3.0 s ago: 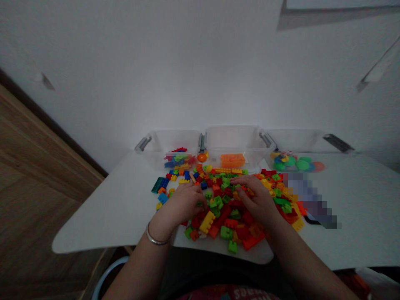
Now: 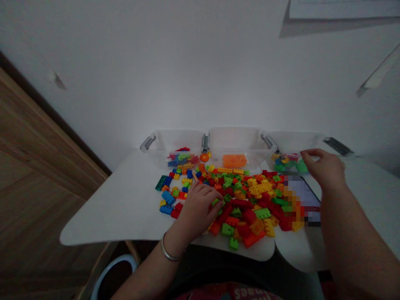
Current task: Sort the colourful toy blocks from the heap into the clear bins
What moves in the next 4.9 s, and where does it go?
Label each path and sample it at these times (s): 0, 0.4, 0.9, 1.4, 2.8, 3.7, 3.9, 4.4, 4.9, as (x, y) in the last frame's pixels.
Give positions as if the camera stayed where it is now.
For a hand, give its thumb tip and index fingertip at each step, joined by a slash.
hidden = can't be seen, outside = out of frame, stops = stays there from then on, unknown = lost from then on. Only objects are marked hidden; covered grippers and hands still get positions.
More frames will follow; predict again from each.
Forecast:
long thin red block: hidden hidden hidden hidden (237, 200) (241, 199) (240, 196) (221, 177) (173, 142)
left hand: (220, 203)/(222, 203) (232, 224)/(233, 202) (229, 245)/(234, 203) (219, 229)/(224, 194) (225, 213)/(230, 199) (234, 198)/(233, 197) (230, 194)/(230, 194) (211, 178)/(213, 178) (166, 148)/(167, 145)
right hand: (300, 154)/(304, 155) (289, 167)/(286, 161) (253, 207)/(249, 198) (250, 223)/(242, 213) (234, 224)/(231, 221) (237, 218)/(236, 222) stops

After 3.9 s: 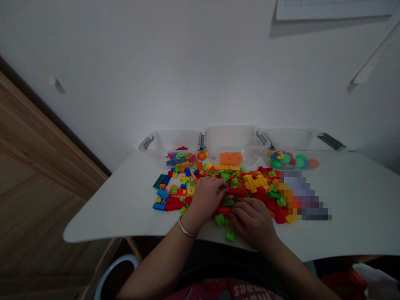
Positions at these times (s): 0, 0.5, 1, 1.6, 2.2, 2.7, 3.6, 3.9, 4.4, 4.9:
long thin red block: (236, 192) (216, 174) (170, 141) (167, 151) (164, 161) stops
small blue and yellow piece: hidden hidden hidden hidden hidden hidden (183, 185) (215, 188) (245, 178) (291, 145)
left hand: (226, 190)/(226, 190) (207, 174)/(209, 175) (163, 147)/(164, 145) (167, 150)/(168, 151) (183, 191)/(185, 191) (183, 191)/(185, 192) (190, 184)/(192, 184) (214, 189)/(213, 187) (219, 195)/(220, 193) (211, 196)/(212, 193)
right hand: (233, 212)/(232, 215) (233, 212)/(231, 214) (233, 212)/(232, 214) (232, 212)/(231, 214) (232, 212)/(231, 214) (232, 212)/(231, 214) (233, 211)/(231, 213) (232, 200)/(228, 197) (247, 180)/(246, 178) (290, 146)/(293, 146)

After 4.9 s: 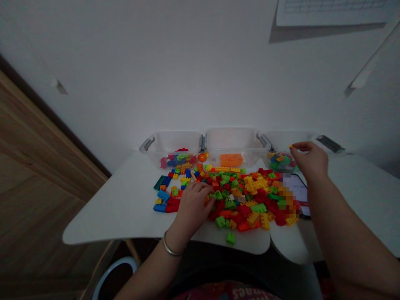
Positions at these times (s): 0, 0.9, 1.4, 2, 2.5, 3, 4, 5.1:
flat yellow studded block: (256, 184) (256, 184) (256, 184) (256, 184) (256, 184) (253, 184) (267, 175) (220, 172)
left hand: (212, 197)/(213, 194) (211, 199)/(213, 192) (211, 198)/(213, 191) (211, 199)/(212, 193) (213, 200)/(214, 195) (216, 202)/(217, 197) (220, 197)/(222, 188) (213, 182)/(213, 173)
right hand: (290, 148)/(293, 148) (234, 224)/(231, 219) (225, 233)/(223, 232) (226, 218)/(226, 220) (226, 226)/(224, 226) (254, 187)/(253, 176) (273, 176)/(270, 169) (260, 191)/(258, 181)

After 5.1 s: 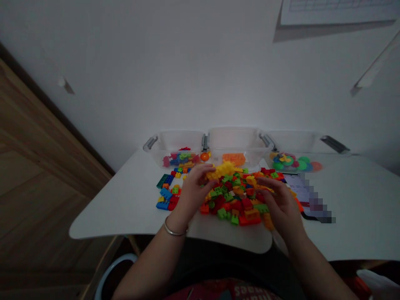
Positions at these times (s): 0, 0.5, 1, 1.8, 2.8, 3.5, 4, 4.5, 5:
yellow rectangular brick: hidden (203, 196) (203, 196) (203, 196) (209, 190) (230, 190) (258, 143) (250, 157) (250, 157)
flat yellow studded block: (222, 171) (162, 138) (159, 142) (167, 157) stops
left hand: (215, 180)/(215, 172) (164, 145)/(161, 139) (171, 145)/(172, 143) (199, 175)/(195, 172) (209, 194)/(208, 185) (221, 200)/(222, 186) (221, 205)/(223, 192) stops
right hand: (262, 190)/(260, 180) (272, 197)/(266, 191) (271, 198)/(265, 193) (271, 198)/(264, 193) (263, 197)/(257, 191) (240, 194)/(235, 186) (260, 145)/(260, 138) (258, 150)/(254, 146) (263, 194)/(262, 184)

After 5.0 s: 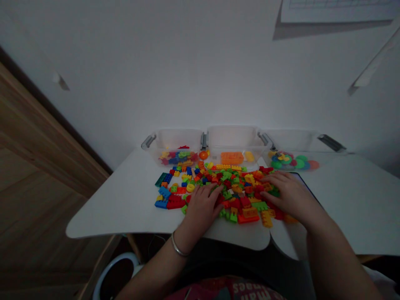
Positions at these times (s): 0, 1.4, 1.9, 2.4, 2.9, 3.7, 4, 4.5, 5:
flat red studded block: (265, 172) (258, 183) (258, 183) (258, 183) (260, 181) (229, 186) (219, 183) (206, 172) (168, 139)
dark green brick: (274, 193) (268, 191) (268, 191) (269, 190) (272, 187) (245, 184) (236, 183) (239, 186) (240, 186)
left hand: (221, 204)/(222, 188) (231, 225)/(241, 202) (226, 217)/(235, 196) (234, 225)/(236, 194) (232, 222)/(235, 193) (234, 191)/(231, 179) (224, 185)/(222, 180) (206, 170)/(205, 164) (168, 140)/(165, 137)
right hand: (261, 192)/(261, 182) (260, 193)/(260, 183) (259, 191)/(260, 182) (259, 190)/(261, 181) (261, 189)/(263, 179) (235, 192)/(228, 183) (239, 187)/(232, 180) (242, 191)/(236, 186) (249, 195)/(243, 185)

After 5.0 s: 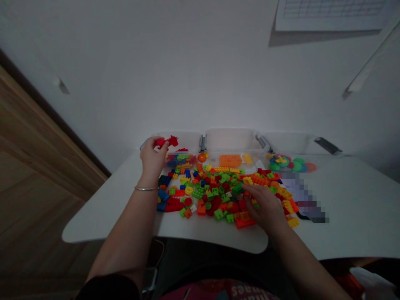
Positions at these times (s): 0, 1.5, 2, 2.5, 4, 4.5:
flat red studded block: (166, 142) (169, 159) (169, 159) (169, 159) hidden hidden
long orange studded block: (261, 179) (261, 179) (256, 180) (256, 175) (191, 162) (172, 149)
left hand: (167, 143)/(163, 140) (220, 206)/(224, 198) (219, 206)/(222, 196) (221, 207)/(224, 192) (187, 166)/(182, 162) (172, 155)/(172, 148)
right hand: (247, 198)/(241, 187) (261, 182)/(263, 176) (262, 182)/(263, 179) (263, 176)/(264, 173) (248, 210)/(241, 205) (250, 211)/(243, 208)

